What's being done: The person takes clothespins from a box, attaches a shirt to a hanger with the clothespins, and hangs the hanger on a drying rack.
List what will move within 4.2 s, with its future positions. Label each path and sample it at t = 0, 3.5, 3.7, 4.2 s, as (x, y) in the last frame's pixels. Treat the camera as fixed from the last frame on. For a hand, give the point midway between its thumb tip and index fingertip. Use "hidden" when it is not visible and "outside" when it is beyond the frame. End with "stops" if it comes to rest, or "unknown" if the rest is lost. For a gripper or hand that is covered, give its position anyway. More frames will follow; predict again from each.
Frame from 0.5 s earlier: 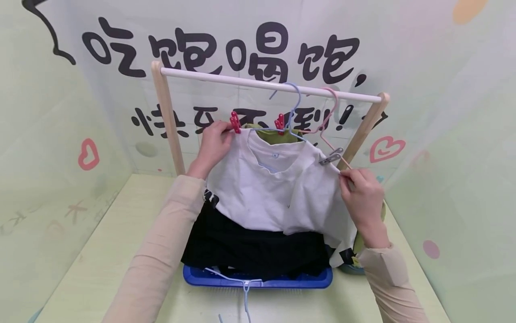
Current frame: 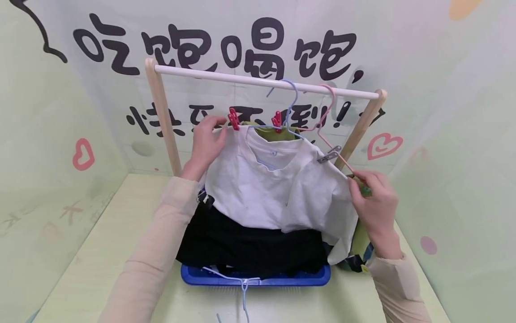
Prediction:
light blue hanger: (244, 282) (245, 282) (246, 275) (245, 240)
left hand: (219, 126) (176, 253) (175, 251) (173, 238)

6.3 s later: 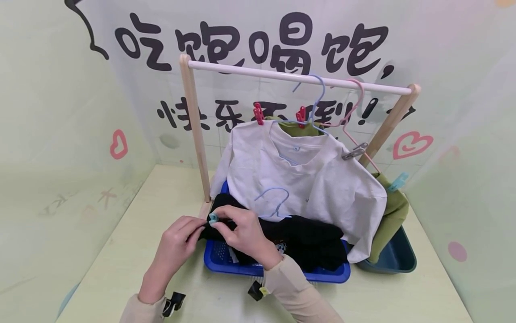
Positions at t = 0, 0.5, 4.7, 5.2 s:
right hand: (206, 219) (226, 227) unknown

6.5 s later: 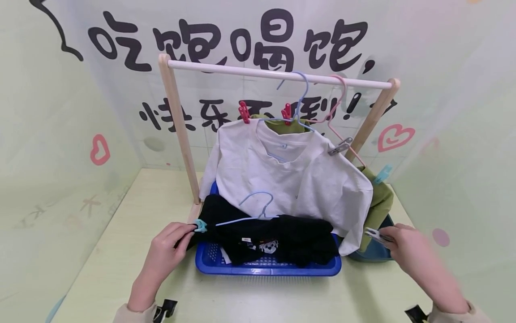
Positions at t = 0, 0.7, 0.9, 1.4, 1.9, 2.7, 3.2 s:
black printed shirt: (264, 237) (264, 239) (264, 239) (264, 240) (264, 241) (264, 238) (256, 216)
light blue hanger: (262, 214) (263, 216) (263, 218) (264, 219) (262, 219) (263, 216) (275, 163)
teal clothespin: (200, 226) (201, 228) (200, 230) (200, 231) (200, 231) (199, 225) (207, 161)
gray clothespin: (376, 236) (310, 219) (303, 219) (305, 219) (306, 220) (309, 218) (327, 183)
left hand: (188, 230) (188, 230) (187, 232) (188, 233) (187, 233) (186, 227) (192, 171)
right hand: (374, 239) (315, 220) (307, 219) (301, 219) (307, 223) (312, 223) (331, 195)

